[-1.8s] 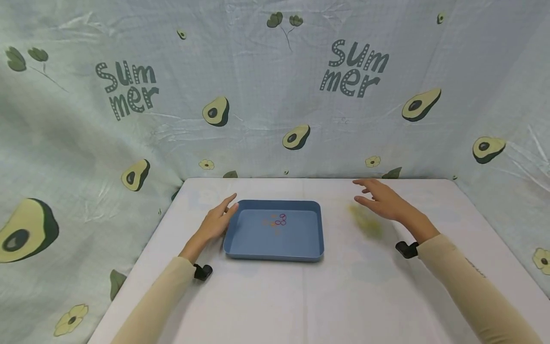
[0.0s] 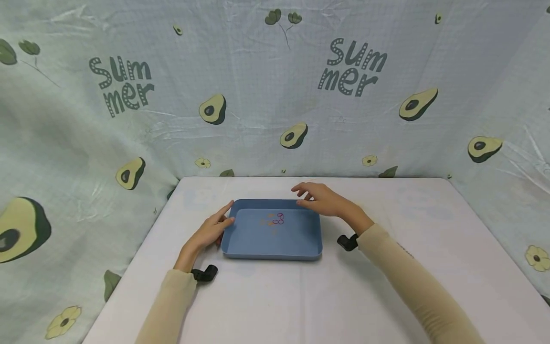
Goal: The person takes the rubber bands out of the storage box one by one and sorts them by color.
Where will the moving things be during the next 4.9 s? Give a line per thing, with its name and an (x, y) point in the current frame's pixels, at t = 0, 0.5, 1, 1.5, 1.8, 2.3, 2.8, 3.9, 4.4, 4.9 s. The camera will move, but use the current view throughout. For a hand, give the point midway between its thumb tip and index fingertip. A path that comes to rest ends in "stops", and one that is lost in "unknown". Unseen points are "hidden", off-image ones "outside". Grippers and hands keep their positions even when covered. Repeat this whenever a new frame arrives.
small orange rubber band: hidden hidden hidden hidden hidden hidden hidden (282, 221) (300, 212) (326, 211)
right hand: (290, 197) (278, 206) (273, 221) (272, 229) (271, 230) (271, 231) (272, 231) (279, 222) (297, 213) (323, 210)

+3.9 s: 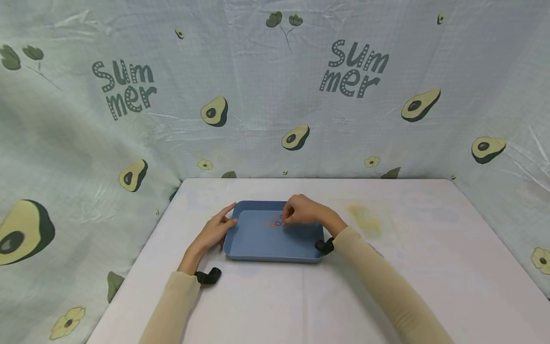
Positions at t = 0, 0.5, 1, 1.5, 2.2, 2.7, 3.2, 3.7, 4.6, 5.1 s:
small orange rubber band: (284, 223) (301, 214) (328, 212) (347, 216) (352, 220) stops
right hand: (280, 224) (298, 215) (324, 212) (343, 214) (349, 218) (349, 218) (348, 218) (348, 217) (348, 213) (341, 209)

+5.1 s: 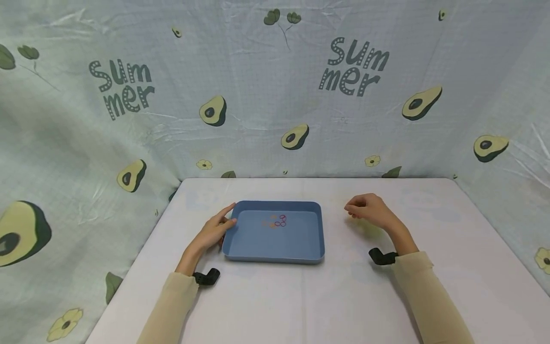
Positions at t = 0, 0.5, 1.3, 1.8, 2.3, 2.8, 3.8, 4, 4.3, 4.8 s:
small yellow-orange rubber band: (266, 224) (266, 224) (266, 224) (266, 224) (266, 224) (265, 224) (265, 224) (266, 221) (274, 215) (311, 206)
right hand: (341, 209) (328, 209) (280, 203) (262, 213) (259, 219) (260, 224) (261, 221) (261, 219) (271, 215) (309, 208)

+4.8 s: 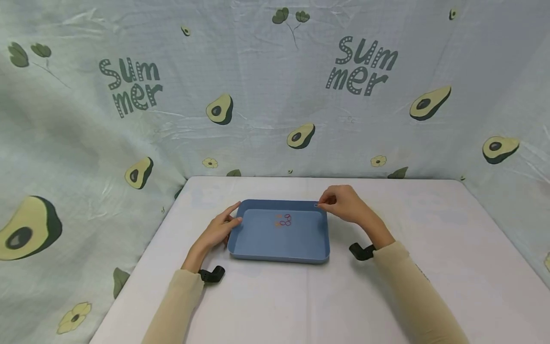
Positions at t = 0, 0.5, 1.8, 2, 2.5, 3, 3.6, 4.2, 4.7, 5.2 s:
small yellow-orange rubber band: (316, 205) (353, 215) (369, 224) stops
right hand: (315, 208) (351, 214) (366, 223) (366, 223) (366, 223) (366, 222) (367, 221) (362, 215) (344, 215) (314, 211)

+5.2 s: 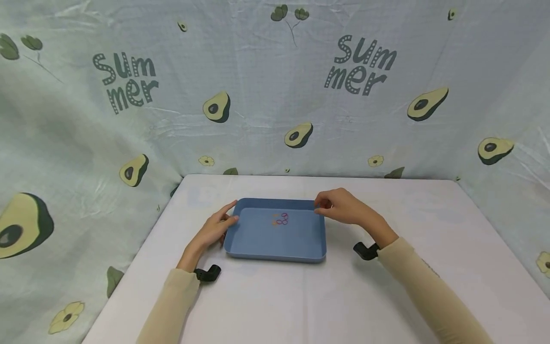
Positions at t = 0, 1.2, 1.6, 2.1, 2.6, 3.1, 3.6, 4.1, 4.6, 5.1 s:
small yellow-orange rubber band: (277, 215) (277, 215) (278, 215) (277, 215) (280, 215) (285, 211) (302, 204) (343, 203) (369, 208) (380, 214)
right hand: (312, 211) (274, 214) (275, 214) (275, 215) (279, 216) (284, 210) (303, 206) (342, 206) (367, 211) (377, 214)

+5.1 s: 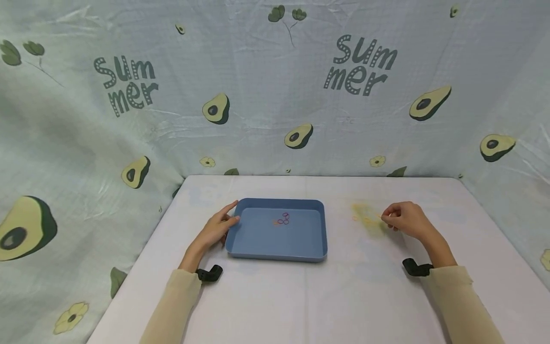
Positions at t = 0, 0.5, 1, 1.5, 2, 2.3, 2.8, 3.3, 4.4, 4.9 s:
right hand: (378, 219) (381, 222) (378, 225) (378, 227) (378, 228) (377, 225) (370, 221) (362, 218) (312, 207) (281, 215)

